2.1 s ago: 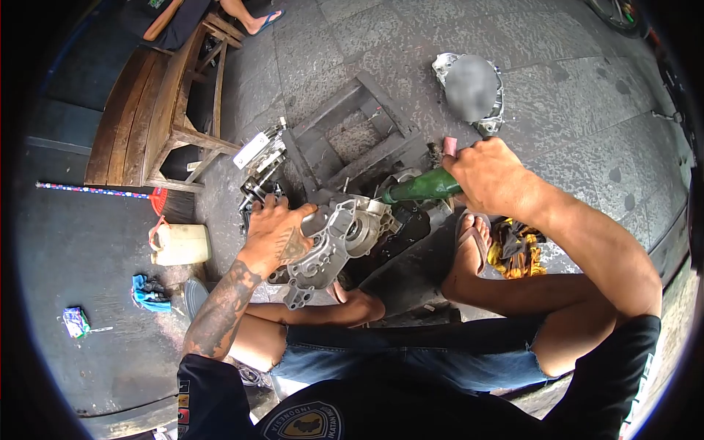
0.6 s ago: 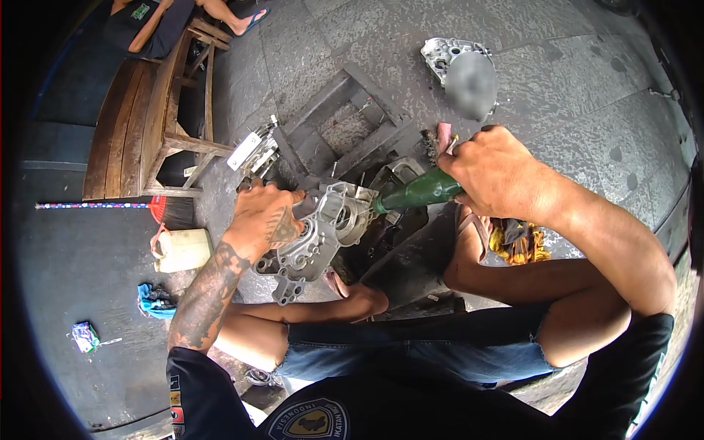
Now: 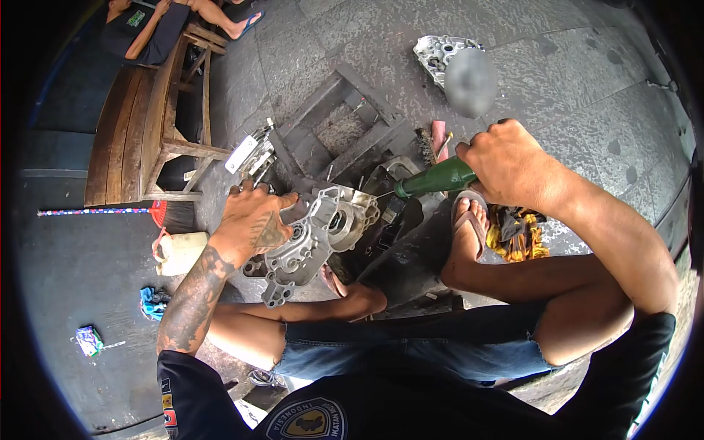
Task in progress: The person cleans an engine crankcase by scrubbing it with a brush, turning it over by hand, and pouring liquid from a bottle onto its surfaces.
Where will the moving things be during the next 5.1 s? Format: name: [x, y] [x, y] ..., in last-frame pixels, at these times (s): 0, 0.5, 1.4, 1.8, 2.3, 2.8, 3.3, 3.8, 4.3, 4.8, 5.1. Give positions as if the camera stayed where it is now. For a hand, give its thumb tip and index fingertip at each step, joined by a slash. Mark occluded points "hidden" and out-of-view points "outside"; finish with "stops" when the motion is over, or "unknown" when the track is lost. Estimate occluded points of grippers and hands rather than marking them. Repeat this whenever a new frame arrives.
silver engine crankcase half: [313, 234] [314, 231] [316, 228] [314, 226] [317, 228] [320, 212] [319, 214] [317, 234] stops
green plastic bottle: [444, 177] [448, 174] [448, 179] [453, 185] [452, 188] [462, 192] stops
left hand: [278, 229]/[291, 198] [279, 228]/[293, 195] [282, 230]/[294, 191] [282, 231]/[296, 190] [282, 235]/[286, 191] [285, 245]/[296, 187] [283, 249]/[295, 197] [286, 250]/[299, 207] [279, 244]/[292, 202] stops
right hand: [487, 174]/[480, 151] [485, 180]/[483, 156] [487, 181]/[486, 164] [492, 188]/[493, 176] [494, 188]/[492, 173] [498, 201]/[501, 184] [495, 208]/[497, 190] [497, 202]/[498, 189] stops

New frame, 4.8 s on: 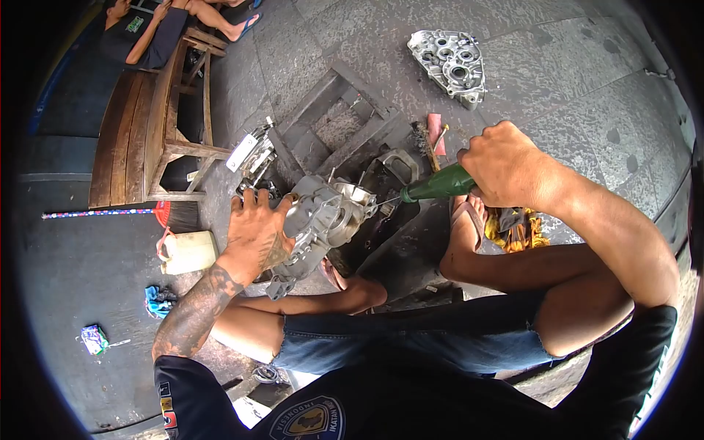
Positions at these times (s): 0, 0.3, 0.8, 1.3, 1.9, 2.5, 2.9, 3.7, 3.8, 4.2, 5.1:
silver engine crankcase half: [310, 223] [310, 223] [310, 223] [313, 221] [317, 222] [316, 219] [320, 206] [317, 217] [318, 219] [313, 229] [314, 224]
green plastic bottle: [451, 183] [451, 182] [456, 182] [445, 184] [458, 173] [457, 179] [467, 182] [455, 166] [455, 167] [430, 170] [375, 111]
left hand: [280, 236]/[292, 196] [279, 236]/[292, 196] [278, 235]/[290, 195] [283, 235]/[296, 192] [285, 236]/[298, 193] [286, 241]/[302, 193] [280, 242]/[301, 192] [271, 241]/[299, 202] [272, 234]/[298, 207] [279, 227]/[298, 217] [284, 224]/[296, 219]
right hand: [489, 190]/[490, 173] [488, 187]/[488, 171] [492, 187]/[490, 171] [487, 183]/[488, 172] [493, 177]/[497, 165] [494, 182]/[497, 168] [501, 190]/[499, 164] [495, 164]/[499, 149] [495, 165]/[498, 149] [472, 163]/[465, 142] [414, 97]/[406, 82]

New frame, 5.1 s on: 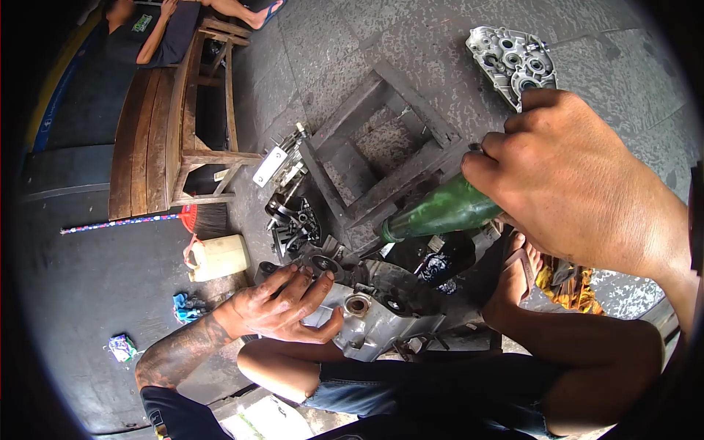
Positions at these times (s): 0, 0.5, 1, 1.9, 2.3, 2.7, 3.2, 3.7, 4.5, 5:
silver engine crankcase half: [357, 310] [365, 307] [368, 305] [381, 290] [374, 276] [361, 261] [357, 281] [354, 291] [349, 284] [349, 295]
green plastic bottle: [456, 207] [466, 198] [492, 243] [521, 234] [530, 234] [524, 222] [436, 267] [407, 313] [539, 254] [522, 270]
left hand: [321, 307]/[336, 307] [323, 305]/[336, 305] [325, 307]/[332, 306] [330, 297]/[340, 292] [329, 280]/[340, 270] [324, 291]/[343, 249] [317, 297]/[326, 253] [324, 303]/[324, 262] [308, 307]/[299, 268] [326, 302]/[329, 261]
right hand: [517, 191]/[511, 166] [511, 198]/[509, 169] [539, 236]/[539, 210] [554, 231]/[554, 211] [569, 241]/[560, 212] [579, 248]/[570, 201] [512, 287]/[506, 243] [515, 309]/[521, 285] [595, 266]/[606, 234] [586, 282]/[600, 249]

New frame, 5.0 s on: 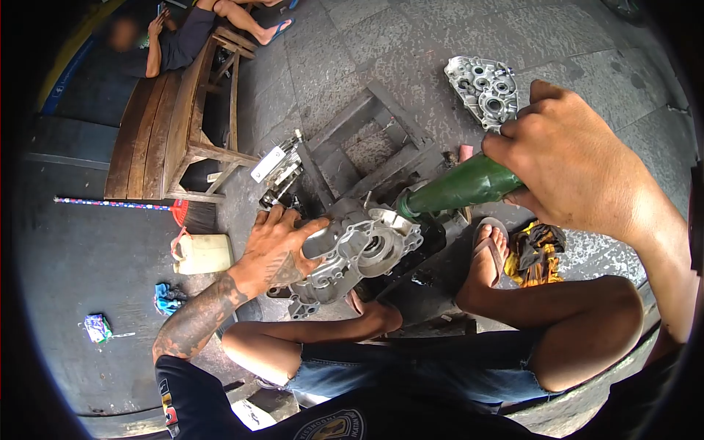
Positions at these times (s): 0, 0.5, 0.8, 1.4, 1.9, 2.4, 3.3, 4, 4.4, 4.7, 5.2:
silver engine crankcase half: [339, 253] [338, 250] [347, 239] [351, 249] [352, 249] [355, 250] [356, 247] [357, 249] [356, 248] [356, 244] [360, 244]
green plastic bottle: [470, 185] [461, 200] [468, 210] [437, 223] [443, 223] [445, 230] [424, 241] [433, 237] [422, 235] [436, 234] [475, 236]
left hand: [318, 260]/[325, 221] [313, 252]/[321, 212] [320, 251]/[318, 211] [344, 249]/[342, 212] [343, 249]/[339, 212] [345, 249]/[342, 211] [345, 247]/[340, 209] [347, 249]/[342, 210] [347, 248]/[343, 208] [347, 246]/[344, 208] [344, 263]/[351, 215]
right hand: [522, 194]/[520, 160] [516, 205]/[508, 171] [521, 216]/[513, 185] [500, 214]/[490, 200] [511, 215]/[497, 202] [510, 218]/[497, 204] [484, 234]/[470, 214] [502, 231]/[489, 215] [479, 218]/[468, 199] [498, 218]/[484, 197] [532, 250]/[521, 211]

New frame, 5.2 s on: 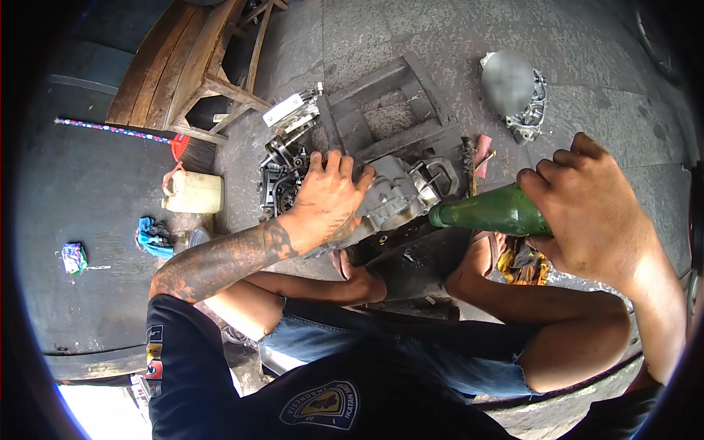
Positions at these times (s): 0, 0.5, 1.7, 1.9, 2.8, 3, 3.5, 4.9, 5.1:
silver engine crankcase half: [372, 201] [388, 211] [399, 205] [399, 205] [409, 202] [404, 201] [378, 200] [381, 205] [377, 206]
green plastic bottle: [500, 210] [513, 217] [568, 201] [566, 207] [567, 199] [567, 199] [567, 199] [541, 178] [488, 193]
left hand: [350, 218]/[369, 169] [358, 227]/[383, 189] [382, 212]/[404, 175] [378, 212]/[406, 175] [395, 219]/[432, 172] [418, 231]/[438, 171] [349, 223]/[334, 179] [348, 180]/[369, 175] [343, 169]/[366, 176]
right hand: [551, 236]/[549, 195] [548, 234]/[553, 208] [552, 206]/[575, 200] [549, 207]/[573, 203] [433, 226]/[427, 176] [407, 225]/[398, 177] [403, 225]/[399, 167] [546, 209]/[555, 170] [540, 222]/[522, 166]

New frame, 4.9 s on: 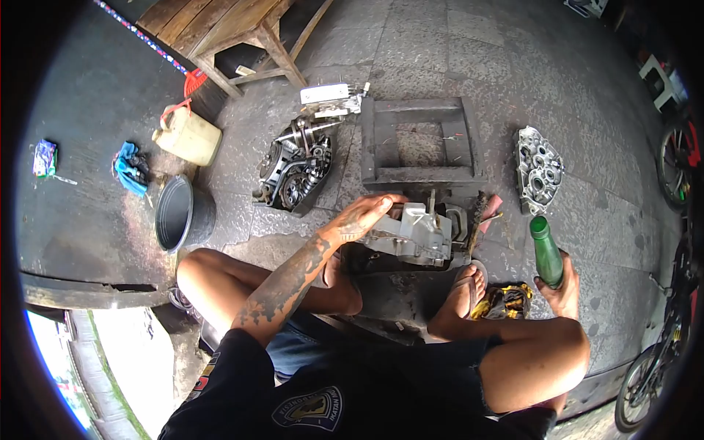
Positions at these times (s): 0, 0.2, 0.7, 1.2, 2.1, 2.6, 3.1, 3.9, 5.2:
silver engine crankcase half: [409, 233] [407, 233] [405, 235] [407, 234] [408, 231] [405, 237] [393, 255] [399, 245] [402, 249]
green plastic bottle: [548, 257] [526, 264] [447, 246] [423, 256] [455, 265] [454, 268] [442, 296] hidden [452, 307]
left hand: [392, 200]/[403, 199] [394, 189]/[400, 199] [408, 179]/[406, 192] [411, 177]/[410, 188] [409, 178]/[412, 190] [418, 234]/[423, 183] [386, 267]/[397, 224] [402, 247]/[404, 204] [404, 250]/[401, 209]
right hand: [539, 281]/[556, 253] [547, 294]/[551, 250] [502, 276]/[499, 226] [488, 271]/[479, 234] [514, 281]/[514, 249] [512, 285]/[511, 252] [502, 317]/[499, 285] unknown

